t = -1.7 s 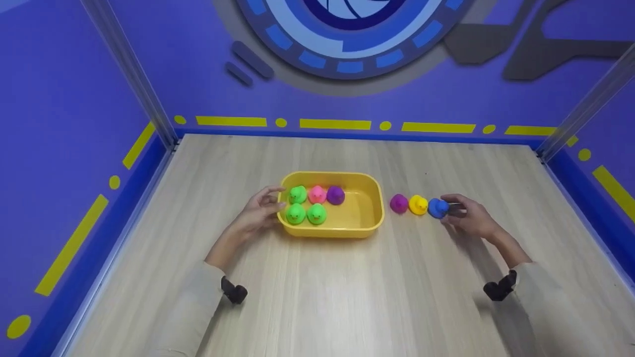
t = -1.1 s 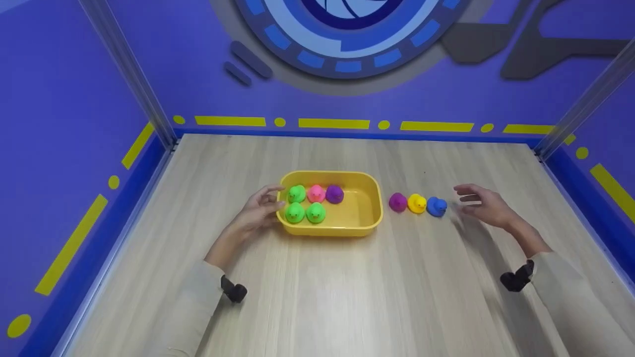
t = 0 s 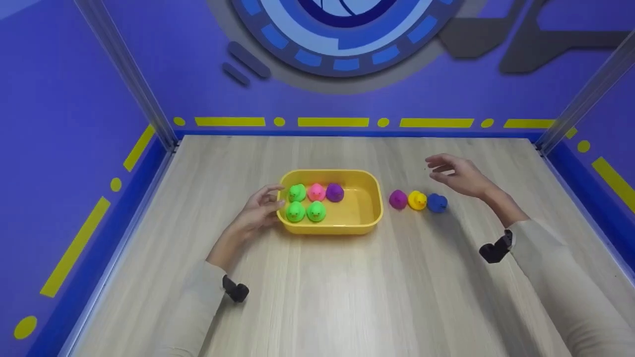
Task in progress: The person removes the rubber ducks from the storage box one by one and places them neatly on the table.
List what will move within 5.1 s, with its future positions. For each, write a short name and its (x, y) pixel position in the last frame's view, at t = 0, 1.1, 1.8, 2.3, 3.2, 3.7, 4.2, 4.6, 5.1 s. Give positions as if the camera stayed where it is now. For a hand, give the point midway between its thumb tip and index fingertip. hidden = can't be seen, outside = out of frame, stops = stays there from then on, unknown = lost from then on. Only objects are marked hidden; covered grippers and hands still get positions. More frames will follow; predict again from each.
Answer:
purple rubber duck: (334, 192) (334, 192) (335, 191) (335, 197) (337, 200) (348, 188) (360, 185) (373, 183) (396, 181)
right hand: (430, 172) (357, 180) (338, 195) (339, 204) (338, 204) (348, 194) (361, 193) (374, 190) (395, 186)

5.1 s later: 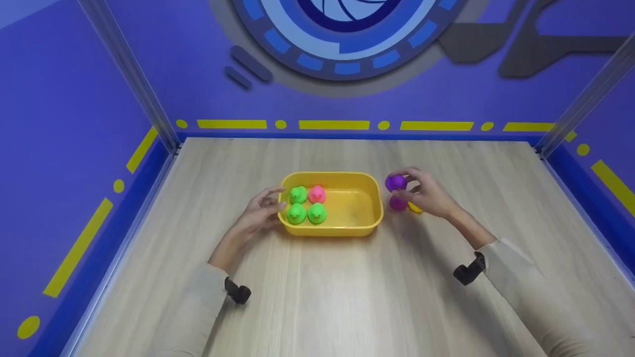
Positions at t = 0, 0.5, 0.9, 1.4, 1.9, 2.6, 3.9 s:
purple rubber duck: (396, 183) (419, 184) (429, 185) (446, 185) (459, 189) (463, 201) (455, 208)
right hand: (396, 188) (419, 190) (429, 191) (446, 190) (461, 194) (465, 205) (458, 212)

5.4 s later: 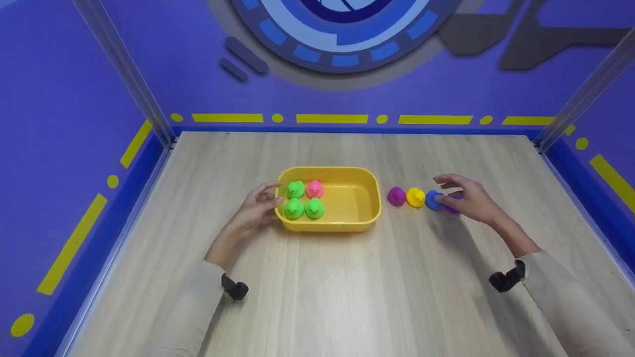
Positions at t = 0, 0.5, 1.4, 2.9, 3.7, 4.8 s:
green rubber duck: (314, 208) (314, 208) (314, 208) (311, 211) (314, 212) (327, 201)
right hand: (437, 192) (411, 194) (360, 193) (317, 216) (317, 219) (328, 208)

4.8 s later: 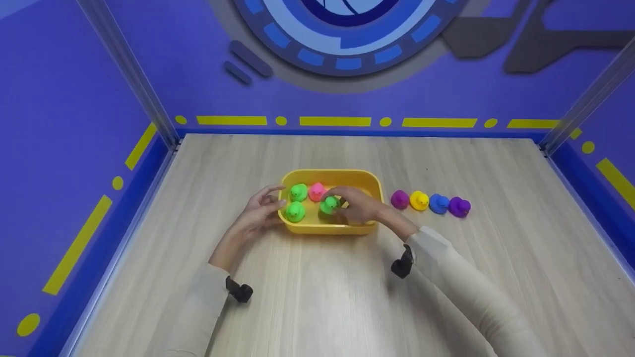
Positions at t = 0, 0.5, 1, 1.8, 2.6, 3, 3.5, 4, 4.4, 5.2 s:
green rubber duck: (329, 204) (341, 204) (355, 197) (390, 186) (416, 185) (434, 186) (455, 187) (468, 187) (480, 191) (484, 207)
right hand: (331, 211) (341, 210) (355, 204) (390, 193) (417, 190) (435, 191) (454, 191) (469, 192) (480, 198) (484, 211)

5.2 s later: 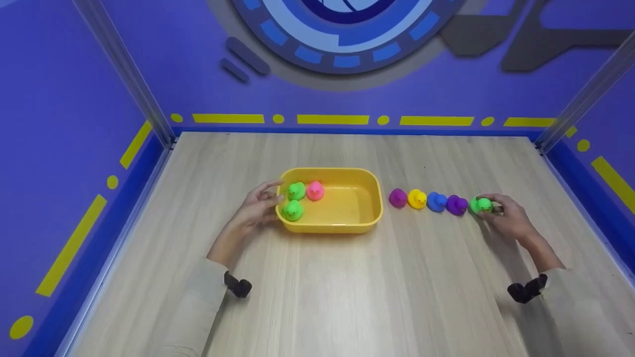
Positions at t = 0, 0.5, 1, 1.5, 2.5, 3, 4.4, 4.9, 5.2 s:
right hand: (481, 210) (480, 213) (479, 213) (479, 212) (477, 201) (452, 195) (396, 171) (377, 170) (362, 173)

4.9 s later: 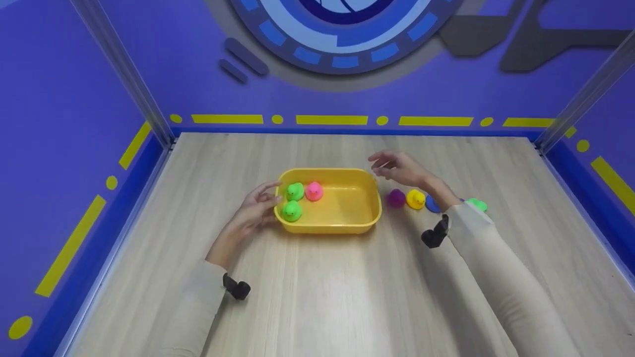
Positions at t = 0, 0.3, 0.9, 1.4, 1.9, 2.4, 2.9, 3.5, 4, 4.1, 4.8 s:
pink rubber duck: (314, 191) (314, 191) (314, 191) (314, 191) (314, 198) (316, 198) (321, 199) (328, 193) (337, 191) (339, 190) (355, 183)
right hand: (375, 170) (360, 173) (330, 186) (318, 197) (317, 204) (319, 204) (323, 203) (329, 199) (337, 196) (338, 195) (354, 190)

